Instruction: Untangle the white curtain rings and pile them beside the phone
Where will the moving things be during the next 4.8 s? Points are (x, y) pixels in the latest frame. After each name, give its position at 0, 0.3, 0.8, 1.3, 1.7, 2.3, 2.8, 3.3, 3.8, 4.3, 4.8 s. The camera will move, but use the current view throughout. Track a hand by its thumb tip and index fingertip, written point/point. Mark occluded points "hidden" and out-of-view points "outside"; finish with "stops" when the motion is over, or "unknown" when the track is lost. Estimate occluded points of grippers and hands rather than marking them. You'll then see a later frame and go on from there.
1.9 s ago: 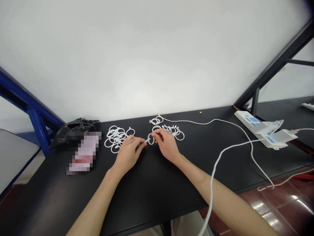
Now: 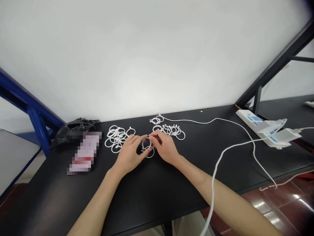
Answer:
white curtain ring: (149, 152) (149, 152) (149, 152) (149, 153) (149, 140) (145, 147) (148, 145) (134, 136) hidden hidden hidden
white curtain ring: hidden hidden hidden hidden hidden hidden hidden hidden hidden (157, 136) (146, 144)
left hand: (150, 147)/(148, 137) (151, 148)/(149, 139) (130, 134)/(124, 125) (136, 137)/(136, 129) (144, 141)/(144, 137) (143, 142)/(147, 140) (150, 147)/(150, 139) (136, 138)/(135, 130) (132, 139)/(132, 128) (138, 140)/(139, 132) (141, 142)/(147, 138)
right hand: (150, 138)/(149, 139) (150, 139)/(149, 144) (146, 144)/(146, 141) (147, 149)/(147, 148) (152, 138)/(152, 138) (146, 142)/(146, 144) (150, 140)/(149, 143) (152, 137)/(151, 135) (158, 136)/(158, 133) (156, 138)/(156, 136) (153, 142)/(147, 143)

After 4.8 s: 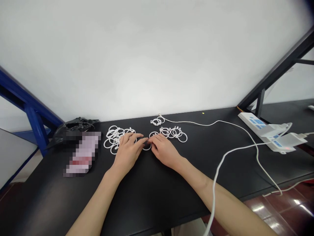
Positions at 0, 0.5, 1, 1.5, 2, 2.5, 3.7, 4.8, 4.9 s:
white curtain ring: (154, 136) (154, 136) (154, 136) (154, 136) (154, 136) (150, 144) (136, 140) hidden hidden
white curtain ring: hidden hidden hidden hidden hidden hidden (159, 138) (150, 139) (149, 139)
left hand: (142, 143)/(147, 139) (141, 140)/(144, 140) (150, 149)/(149, 141) (129, 131)/(125, 126) (144, 143)/(144, 137) (149, 147)/(150, 143) (137, 144)/(139, 142) (147, 146)/(147, 141) (146, 146)/(145, 142)
right hand: (153, 144)/(147, 144) (148, 144)/(145, 141) (151, 139)/(150, 141) (153, 142)/(153, 136) (155, 142)/(152, 135) (156, 143)/(149, 138) (154, 140)/(154, 137) (153, 143)/(151, 144) (152, 145)/(149, 146)

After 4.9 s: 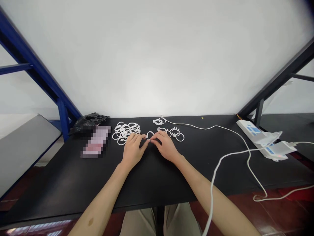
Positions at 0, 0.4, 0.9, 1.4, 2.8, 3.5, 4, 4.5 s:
white curtain ring: hidden hidden hidden (161, 133) (149, 141) hidden hidden hidden
white curtain ring: hidden hidden hidden hidden (157, 130) (157, 133) (150, 134) (150, 141)
left hand: (148, 140)/(147, 137) (148, 141)/(146, 145) (145, 140)/(144, 143) (123, 134)/(122, 134) (142, 141)/(144, 144) (130, 134)/(130, 132) (145, 140)/(146, 133) (144, 140)/(145, 141)
right hand: (152, 140)/(150, 140) (153, 140)/(150, 139) (152, 139)/(153, 134) (161, 135)/(160, 136) (148, 146)/(150, 137) (160, 136)/(159, 135) (154, 139)/(152, 139) (148, 146)/(147, 135)

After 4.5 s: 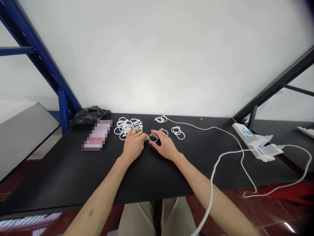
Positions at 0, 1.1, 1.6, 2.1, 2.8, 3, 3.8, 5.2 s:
white curtain ring: (164, 132) (164, 132) (161, 135) (155, 136) (156, 138) (156, 139) hidden hidden
white curtain ring: hidden hidden hidden (175, 130) (175, 130) (175, 130) (170, 129) (151, 139)
left hand: (147, 137)/(148, 138) (131, 126)/(131, 125) (138, 130)/(140, 127) (149, 136)/(152, 137) (148, 138)/(151, 139) (146, 138)/(149, 141) (129, 127)/(127, 123) (149, 137)/(153, 132)
right hand: (150, 142)/(150, 132) (158, 135)/(161, 129) (158, 137)/(158, 130) (155, 143)/(150, 131) (150, 144)/(150, 137) (150, 144)/(150, 140) (169, 132)/(170, 132) (154, 136)/(153, 136)

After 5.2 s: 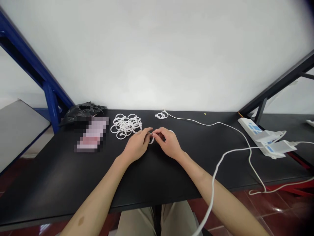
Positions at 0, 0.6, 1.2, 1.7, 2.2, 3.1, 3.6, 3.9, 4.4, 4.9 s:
white curtain ring: (163, 115) (163, 115) (163, 115) (163, 117) (166, 126) (155, 130) (155, 130) (158, 131) (144, 122) (152, 127)
left hand: (149, 135)/(153, 129) (156, 140)/(155, 136) (138, 129)/(134, 119) (140, 130)/(133, 120) (136, 136)/(137, 120) (153, 137)/(151, 136) (151, 135)/(153, 136) (153, 136)/(154, 138) (141, 125)/(141, 127) (150, 131)/(151, 134)
right hand: (154, 134)/(153, 135) (156, 132)/(154, 134) (161, 129)/(160, 127) (163, 120)/(161, 118) (166, 123)/(166, 123) (160, 126)/(160, 125) (159, 127)/(157, 126) (161, 125)/(159, 126) (164, 127)/(162, 124) (153, 134)/(153, 134)

